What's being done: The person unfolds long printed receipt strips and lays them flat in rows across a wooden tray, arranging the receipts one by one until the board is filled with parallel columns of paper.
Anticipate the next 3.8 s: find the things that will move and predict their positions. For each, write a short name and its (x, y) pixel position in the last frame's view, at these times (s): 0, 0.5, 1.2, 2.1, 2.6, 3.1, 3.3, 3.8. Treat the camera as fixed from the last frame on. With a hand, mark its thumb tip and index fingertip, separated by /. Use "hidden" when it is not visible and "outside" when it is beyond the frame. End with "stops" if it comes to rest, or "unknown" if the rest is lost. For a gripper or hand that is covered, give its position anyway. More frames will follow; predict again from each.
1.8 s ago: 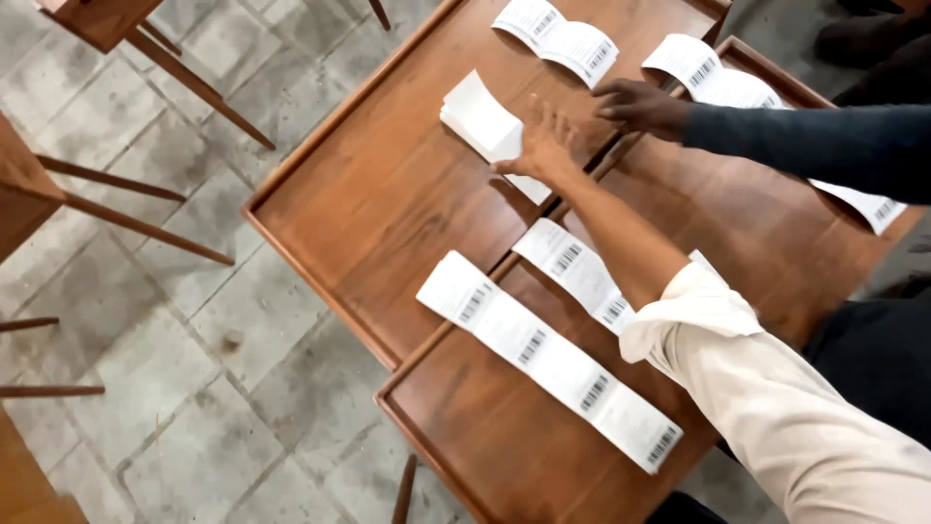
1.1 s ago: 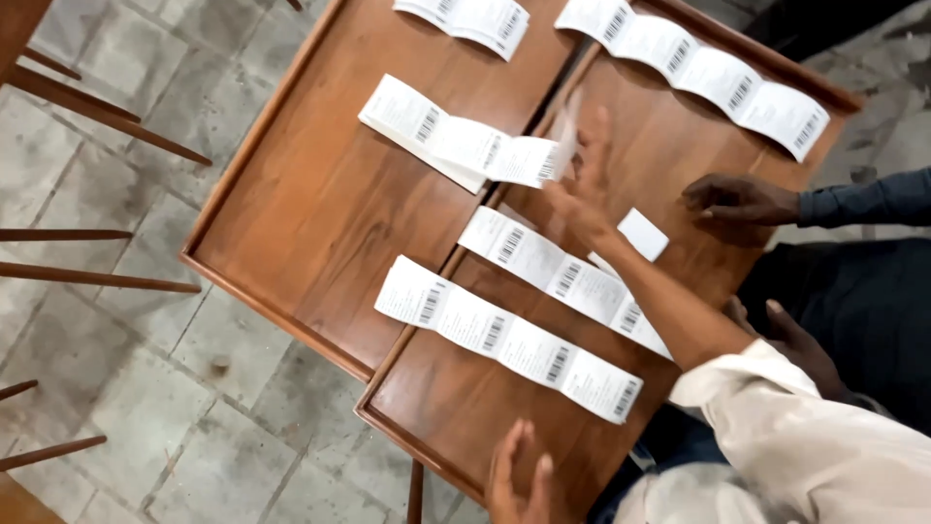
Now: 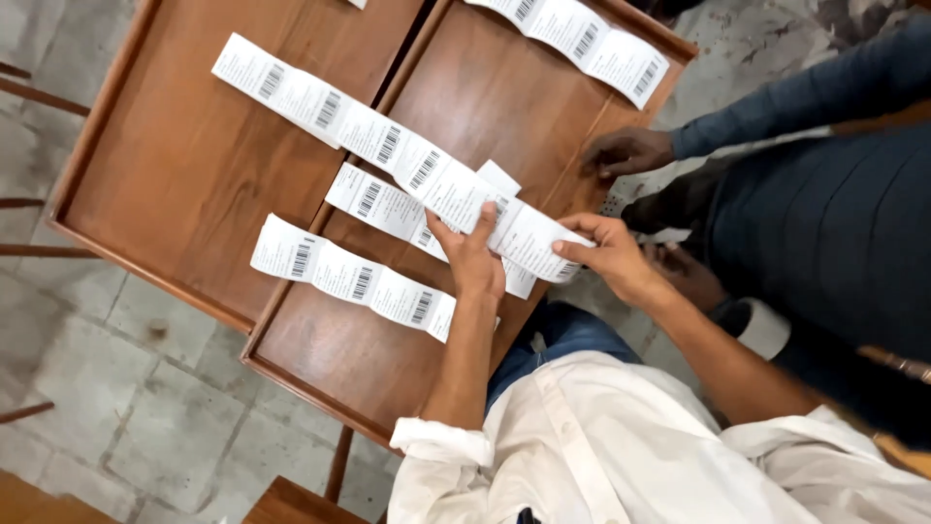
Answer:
long fan-folded barcode label strip: (400, 153) (422, 163) (464, 269) (483, 277) (489, 278) (468, 273) (439, 264) (402, 263)
left hand: (490, 208)/(431, 188) (469, 189)/(439, 178) (471, 273)/(448, 269) (470, 278)/(456, 270) (472, 279)/(461, 270) (476, 286)/(433, 293) (503, 268)/(496, 240) (521, 266)/(512, 261)
right hand: (566, 240)/(552, 212) (614, 267)/(610, 263) (626, 316)/(619, 310) (642, 313)/(632, 311) (625, 308)/(606, 300) (504, 257)/(503, 256) (516, 259)/(513, 259) (521, 264)/(525, 257)

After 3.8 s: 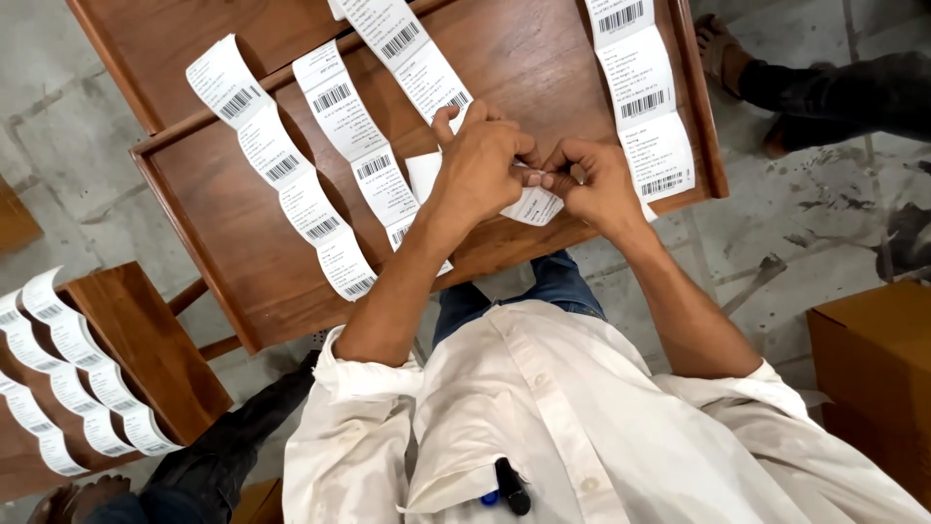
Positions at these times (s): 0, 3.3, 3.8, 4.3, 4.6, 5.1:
long fan-folded barcode label strip: (429, 80) (480, 275) (493, 211) (506, 146) (514, 107) (516, 127)
left hand: (539, 184)/(535, 172) (479, 302)/(472, 289) unknown

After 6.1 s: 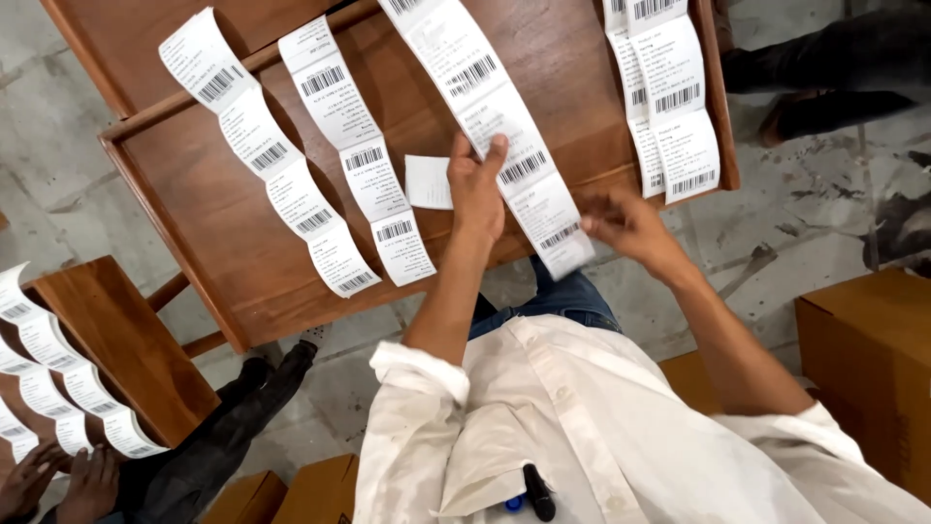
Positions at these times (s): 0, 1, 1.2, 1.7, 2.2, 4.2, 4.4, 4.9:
long fan-folded barcode label strip: (487, 109) (468, 120) (468, 106) (454, 76) (403, 39) (385, 48) (413, 64) (466, 143)
left hand: (501, 140)/(493, 122) (526, 223)/(522, 201) (512, 203)/(497, 180) (441, 81)/(428, 59) (490, 103)/(524, 73) (497, 205)/(501, 208) (527, 224)/(532, 226) (450, 120)/(413, 96)
right hand: (578, 221)/(579, 210) (482, 97)/(482, 100) (488, 96)/(487, 98) (503, 107)/(501, 105) (504, 125)/(503, 115) outside (489, 145)/(493, 94) (545, 292)/(543, 237)

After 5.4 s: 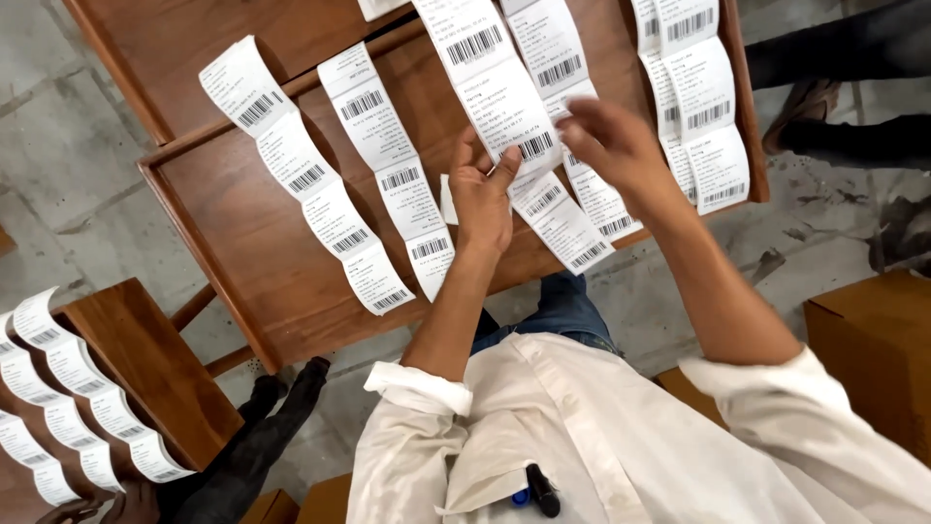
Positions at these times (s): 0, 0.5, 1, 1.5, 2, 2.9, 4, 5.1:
long fan-folded barcode label strip: (506, 114) (484, 85) (437, 2) outside outside outside (459, 74) outside
short barcode label strip: hidden hidden hidden hidden (592, 183) (583, 26) (541, 16) (541, 16)
left hand: (517, 151)/(495, 122) (468, 109)/(438, 66) (552, 135)/(557, 118) (554, 128)/(560, 125) (529, 131)/(536, 122) (533, 144)/(539, 138) (484, 118)/(451, 80) (517, 112)/(511, 108)
right hand: (568, 142)/(569, 111) (528, 106)/(521, 98) (557, 131)/(560, 126) (554, 137)/(565, 130) (588, 146)/(590, 146) outside (534, 126)/(544, 87) (518, 126)/(530, 125)

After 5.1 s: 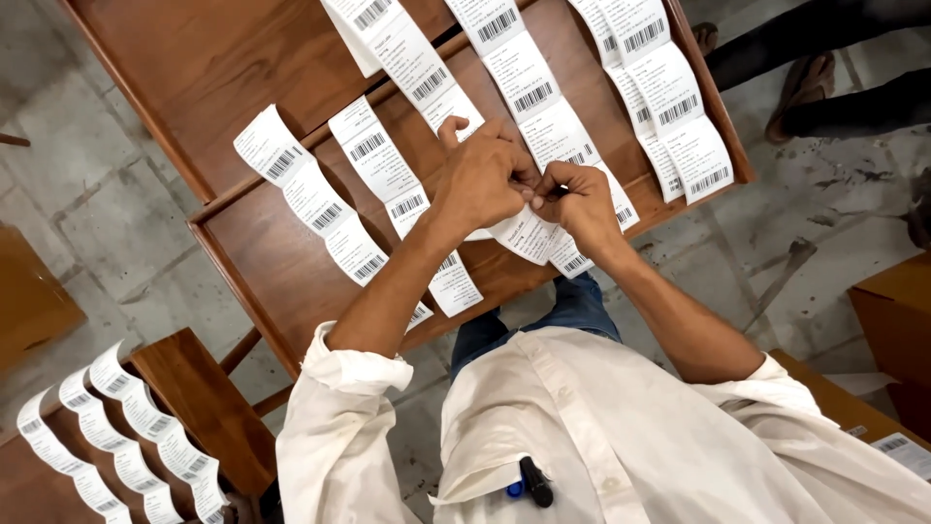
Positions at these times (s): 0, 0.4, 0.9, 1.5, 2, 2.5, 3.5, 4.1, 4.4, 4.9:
long fan-folded barcode label strip: (429, 87) (409, 84) (452, 81) (464, 111) (483, 172) (487, 204) (415, 134) (413, 129) (423, 126) (424, 130)
short barcode label strip: hidden (566, 244) (606, 128) (553, 161) stops
left hand: (530, 198)/(525, 195) (500, 193)/(502, 197) (504, 223)/(510, 222) (571, 269)/(563, 265) (521, 231)/(456, 217) (473, 186)/(463, 166) (500, 201)/(510, 191) (510, 207)/(507, 195) (505, 211)/(498, 209) (498, 213)/(493, 212)
right hand: (532, 206)/(543, 205) (565, 227)/(569, 224) outside (556, 94)/(566, 91) (578, 285)/(564, 244) (599, 346)/(590, 293) (515, 206)/(512, 204) (506, 203)/(511, 205) (513, 210)/(515, 215) (521, 211)/(526, 217)

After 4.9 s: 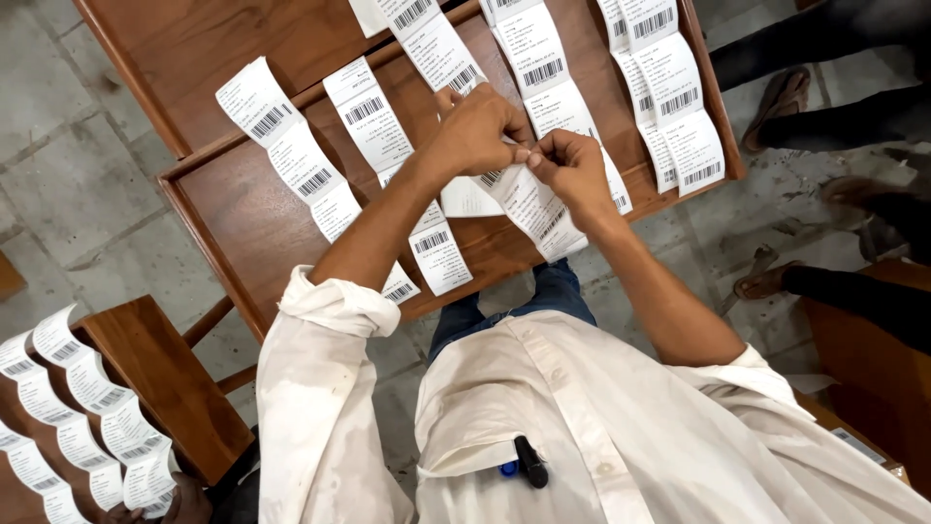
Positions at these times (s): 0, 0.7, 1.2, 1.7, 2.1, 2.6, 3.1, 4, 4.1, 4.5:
long fan-folded barcode label strip: (444, 61) (419, 45) (443, 95) (496, 153) (522, 169) (493, 151) (430, 65) (406, 58) (411, 61) (420, 33)
short barcode label strip: hidden (578, 126) (555, 96) stops
left hand: (514, 156)/(509, 155) (495, 178)/(485, 174) (537, 247)/(535, 242) (508, 191)/(456, 179) (503, 148)/(467, 111) (497, 167)/(460, 124) (485, 164)/(523, 128) (507, 172)/(501, 175) (509, 183)/(501, 181) (471, 145)/(477, 150)
right hand: (536, 158)/(541, 164) (584, 19)/(587, 29) (551, 66)/(555, 67) (558, 276)/(547, 254) (609, 339)/(591, 316) (511, 114)/(503, 118) (511, 168)/(514, 166) (520, 187)/(524, 188) (520, 191)/(528, 194) (597, 215)/(603, 214)

